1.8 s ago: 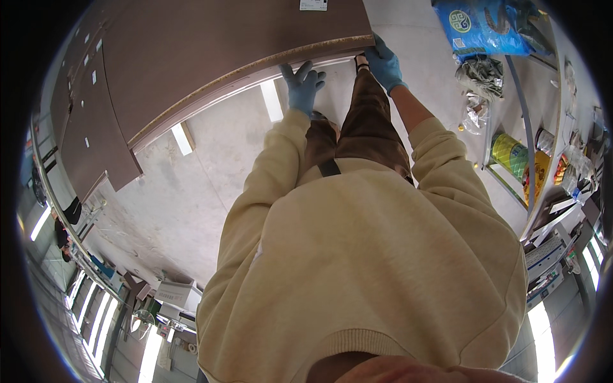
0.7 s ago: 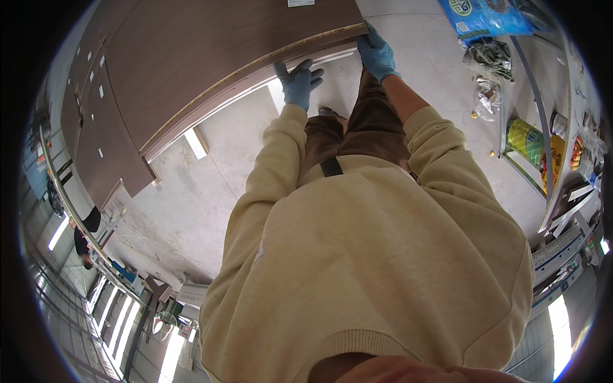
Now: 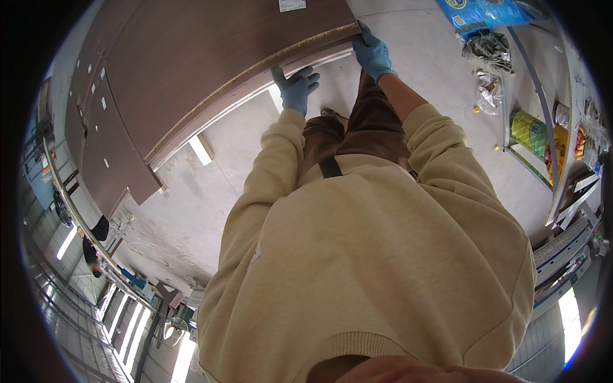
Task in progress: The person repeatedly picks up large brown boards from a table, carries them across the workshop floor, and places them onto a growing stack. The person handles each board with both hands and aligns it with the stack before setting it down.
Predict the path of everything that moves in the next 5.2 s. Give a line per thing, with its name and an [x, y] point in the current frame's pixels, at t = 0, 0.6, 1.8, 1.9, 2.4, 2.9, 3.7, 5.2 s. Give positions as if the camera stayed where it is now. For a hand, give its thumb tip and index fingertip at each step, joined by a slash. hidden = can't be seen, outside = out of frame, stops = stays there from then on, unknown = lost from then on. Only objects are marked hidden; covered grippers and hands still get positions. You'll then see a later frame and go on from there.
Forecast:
large brown board with a white label: [206, 38] [207, 27] [217, 21] [214, 24] [207, 25] [205, 26] [209, 26] [198, 37]
left hand: [305, 81]/[275, 64] [305, 81]/[272, 68] [298, 91]/[276, 86] [282, 97]/[270, 97] [192, 133]/[204, 128] [194, 130]/[205, 129] [199, 136]/[204, 137] [196, 122]/[205, 123]
right hand: [355, 37]/[357, 23] [353, 39]/[357, 26] [367, 41]/[360, 28] [372, 29]/[365, 19] outside outside outside outside

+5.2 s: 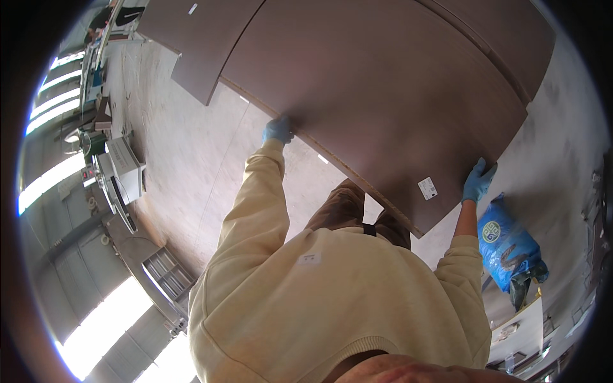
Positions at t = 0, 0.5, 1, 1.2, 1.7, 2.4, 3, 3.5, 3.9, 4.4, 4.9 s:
large brown board with a white label: [374, 86] [361, 73] [361, 73] [361, 73] [345, 61] [343, 74] [342, 74] [344, 77] [337, 75] [385, 111] [414, 140]
left hand: [288, 117]/[290, 124] [278, 129]/[281, 134] [256, 126]/[259, 131] [249, 98]/[255, 104] [249, 85]/[256, 89] [250, 83]/[258, 84] [250, 84]/[257, 83] [255, 80]/[262, 81] [253, 96]/[250, 98] [351, 184]/[371, 171] [392, 217]/[419, 211]
right hand: [482, 159]/[498, 163] [383, 163]/[400, 148] [330, 180]/[332, 162] [315, 164]/[318, 149] [325, 151]/[327, 148] [325, 148]/[325, 144] [324, 147]/[325, 144] [323, 148]/[323, 146] [344, 179]/[353, 174] [410, 236]/[417, 242] [411, 232]/[420, 234]

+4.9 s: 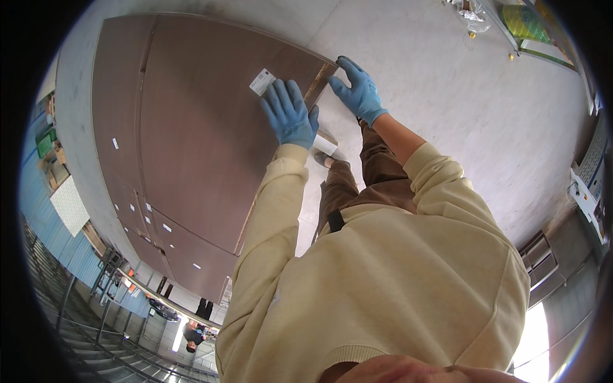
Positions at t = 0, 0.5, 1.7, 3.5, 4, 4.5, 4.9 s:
large brown board with a white label: [211, 124] [204, 117] [203, 140] [207, 127] [205, 126] [207, 132] [210, 134]
left hand: [318, 106]/[292, 81] [319, 104]/[293, 82] [320, 108]/[292, 84] [215, 87]/[184, 86] [192, 63]/[169, 67] unknown
right hand: [331, 79]/[340, 60] [326, 82]/[333, 63] [303, 59]/[304, 36] [176, 26]/[182, 18] stops

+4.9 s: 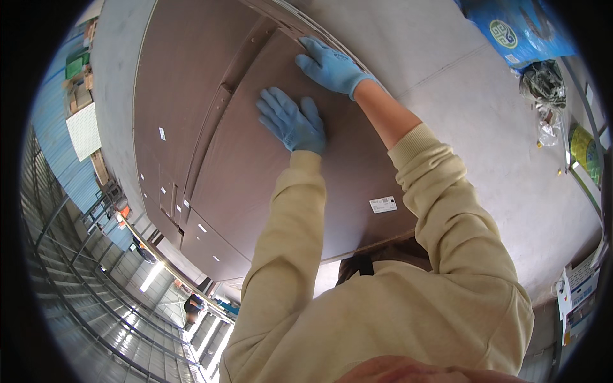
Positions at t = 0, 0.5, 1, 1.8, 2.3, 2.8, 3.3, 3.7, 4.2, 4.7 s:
large brown board with a white label: [280, 167] [284, 165] [284, 165] [284, 165] [275, 184] [269, 201] [246, 214] stops
brown board with two round holes: [220, 247] [220, 247] [220, 247] [220, 247] [220, 247] [220, 247] [220, 247] [234, 261] [236, 257] [230, 265]
left hand: [307, 99]/[271, 90] [303, 95]/[267, 87] [299, 91]/[263, 83] [284, 259]/[287, 267] [278, 260]/[286, 255] [279, 259]/[286, 254] [296, 271]/[300, 269] [272, 281]/[275, 273] [269, 278]/[273, 271] [253, 286]/[257, 279]
right hand: [297, 58]/[303, 39] [467, 140]/[470, 127] [447, 204]/[444, 192] [336, 256]/[326, 246] [309, 262]/[289, 252] [312, 258]/[291, 248] [315, 258]/[293, 247] [313, 256]/[294, 244] [280, 267]/[271, 259] [245, 274]/[246, 264]

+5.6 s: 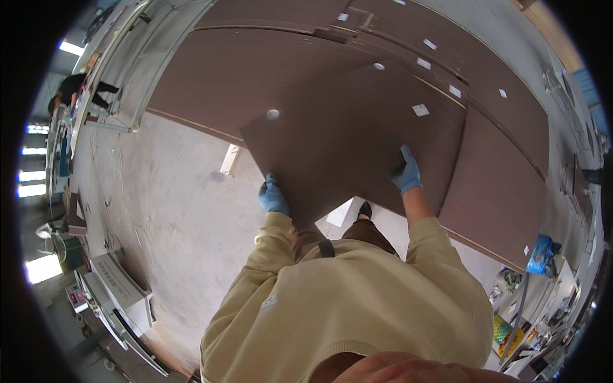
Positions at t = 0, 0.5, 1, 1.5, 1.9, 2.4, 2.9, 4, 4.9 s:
brown board with two round holes: [345, 139] [262, 132] [219, 131] [196, 109] [190, 95] [182, 80] [183, 68] [182, 67] [177, 72]
left hand: [269, 174]/[276, 177] [198, 181]/[209, 186] [167, 170]/[175, 177] [150, 135]/[154, 144] [148, 118]/[152, 126] [144, 112]/[152, 117] [152, 112]/[161, 116] [151, 113]/[156, 118] [151, 109]/[152, 113]
right hand: [403, 147]/[397, 144] [306, 142]/[305, 136] [250, 141]/[251, 135] [214, 129]/[219, 124] [193, 115]/[198, 109] [191, 74]/[197, 71] [198, 47]/[203, 47] [171, 94]/[172, 81] [161, 118]/[163, 104]

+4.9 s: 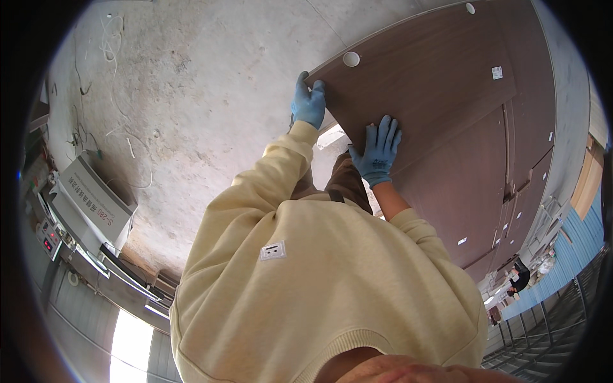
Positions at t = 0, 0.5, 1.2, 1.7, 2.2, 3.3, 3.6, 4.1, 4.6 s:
brown board with two round holes: [426, 86] [425, 84] [425, 86] [442, 86] [444, 79] [448, 77] [448, 78] [449, 81] [443, 75]
left hand: [320, 84]/[305, 76] [321, 91]/[299, 80] [321, 91]/[303, 80] [385, 37]/[374, 23] [462, 8]/[453, 4] [468, 9]/[464, 9] [475, 9]/[469, 8] [479, 6]/[475, 6] [477, 4]/[472, 3]
right hand: [351, 144]/[371, 125] [355, 147]/[373, 131] [356, 148]/[372, 132] [356, 153]/[374, 134] [467, 123]/[478, 130] [461, 125]/[474, 127] stops

